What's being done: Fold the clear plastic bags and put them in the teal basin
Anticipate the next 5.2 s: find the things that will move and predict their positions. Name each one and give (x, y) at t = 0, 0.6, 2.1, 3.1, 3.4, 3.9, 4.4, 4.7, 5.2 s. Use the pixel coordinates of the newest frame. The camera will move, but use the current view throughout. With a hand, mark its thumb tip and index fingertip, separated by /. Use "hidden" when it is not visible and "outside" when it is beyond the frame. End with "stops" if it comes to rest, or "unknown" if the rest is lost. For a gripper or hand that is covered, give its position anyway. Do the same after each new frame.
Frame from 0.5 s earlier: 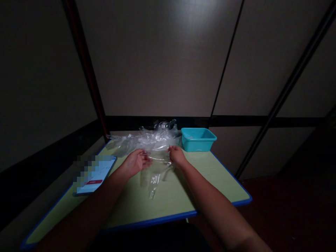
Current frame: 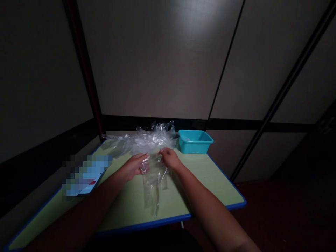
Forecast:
clear plastic bag: (155, 178) (161, 173) (154, 178) (153, 179) (155, 179) (152, 178) (158, 180) (154, 179) (157, 181)
left hand: (151, 156)/(149, 157) (150, 166)/(150, 160) (152, 181)/(154, 162) (156, 175)/(153, 160) (156, 183)/(152, 160) (156, 173)/(153, 156) (156, 193)/(157, 163) (153, 186)/(153, 161) (159, 181)/(158, 179)
right hand: (160, 149)/(158, 154) (171, 143)/(168, 150) (155, 170)/(153, 160) (161, 183)/(156, 157) (160, 180)/(158, 156) (160, 178)/(158, 157) (158, 177)/(159, 156) (160, 183)/(159, 157) (162, 169)/(161, 157)

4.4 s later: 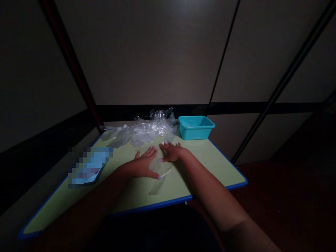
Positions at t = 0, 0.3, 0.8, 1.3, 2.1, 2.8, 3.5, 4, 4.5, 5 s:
clear plastic bag: (160, 167) (156, 166) (158, 167) (158, 165) (148, 158) (150, 158) (147, 160) (147, 165) (155, 167) (155, 166)
left hand: (158, 178)/(158, 150) (155, 171)/(154, 149) (160, 167)/(159, 166) (156, 171)/(158, 154) (147, 149)/(144, 155) (147, 152)/(146, 157) (135, 131)/(137, 151) (148, 145)/(148, 144) (151, 180)/(157, 155) (156, 159)/(156, 148)
right hand: (160, 163)/(159, 144) (161, 169)/(159, 145) (163, 156)/(162, 145) (163, 155)/(163, 144) (155, 156)/(157, 144) (155, 156)/(157, 145) (154, 158)/(157, 145) (154, 168)/(156, 146) (158, 156)/(157, 146) (158, 156)/(158, 145)

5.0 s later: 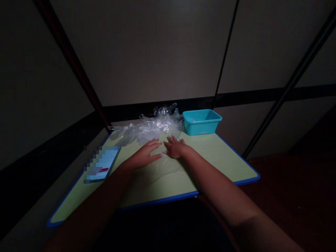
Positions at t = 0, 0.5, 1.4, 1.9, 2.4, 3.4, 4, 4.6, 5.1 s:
clear plastic bag: (162, 163) (156, 160) (157, 159) (152, 161) (154, 164) (158, 157) (157, 157) (156, 157) (156, 162)
left hand: (162, 155)/(162, 145) (150, 140)/(151, 141) (141, 131)/(146, 137) (140, 129)/(146, 138) (139, 129)/(147, 138) (150, 136)/(151, 146) (156, 150)/(156, 153) (154, 159)/(155, 156) (148, 139)/(148, 147)
right hand: (164, 153)/(164, 142) (160, 150)/(162, 139) (147, 174)/(147, 173) (146, 154)/(148, 158) (144, 159)/(148, 162) (148, 163)/(151, 158) (150, 156)/(152, 151) stops

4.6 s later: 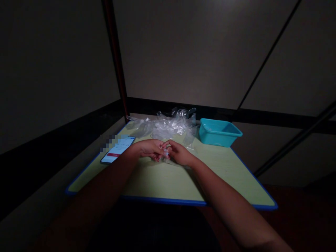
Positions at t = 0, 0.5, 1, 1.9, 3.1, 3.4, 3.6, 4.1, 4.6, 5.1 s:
clear plastic bag: (170, 156) (169, 161) (169, 162) (169, 161) (173, 161) (175, 160) (175, 160) stops
left hand: (167, 157)/(168, 155) (165, 137)/(163, 144) (163, 133)/(161, 140) (167, 137)/(165, 145) (169, 141)/(168, 159) (173, 147)/(165, 156) (174, 151)/(168, 159) (170, 137)/(169, 149) (173, 156)/(168, 158) (170, 169)/(167, 161)
right hand: (165, 153)/(163, 149) (164, 152)/(164, 149) (163, 152)/(164, 152) (160, 169)/(160, 167) (173, 156)/(168, 152) (176, 149)/(174, 148) (171, 144)/(172, 150) (166, 155)/(173, 154) (173, 156)/(177, 152) (172, 155)/(178, 156)

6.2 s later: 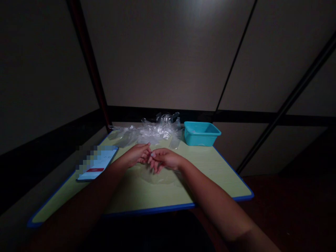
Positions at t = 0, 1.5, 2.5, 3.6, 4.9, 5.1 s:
left hand: (152, 143)/(150, 152) (140, 149)/(145, 149) (153, 146)/(151, 155) (142, 135)/(147, 141) (129, 128)/(145, 136) (139, 136)/(149, 146)
right hand: (150, 156)/(150, 162) (151, 166)/(148, 162) (161, 155)/(164, 153) (159, 142)/(159, 148) (173, 134)/(165, 138) (168, 142)/(165, 150)

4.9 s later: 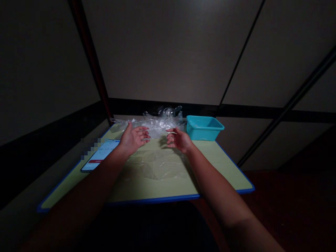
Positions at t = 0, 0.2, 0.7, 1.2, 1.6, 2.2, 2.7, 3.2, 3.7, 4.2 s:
clear plastic bag: (156, 165) (156, 165) (156, 165) (156, 165) (152, 167) (152, 166) (154, 165) (163, 158) (164, 156) (162, 151)
left hand: (131, 121)/(147, 130) (141, 129)/(151, 140) (138, 129)/(148, 139) (124, 123)/(137, 130) (121, 122)/(134, 130) (121, 123)/(135, 130) (122, 123)/(136, 131) (157, 143)/(156, 145) (154, 156)/(156, 154) (151, 150)/(151, 150)
right hand: (175, 128)/(167, 132) (170, 136)/(167, 144) (172, 135)/(169, 143) (162, 142)/(164, 146) (150, 174)/(147, 166) (161, 194)/(148, 191) (162, 190)/(153, 189) (158, 159)/(160, 163) (160, 149)/(162, 152) (168, 144)/(172, 150)

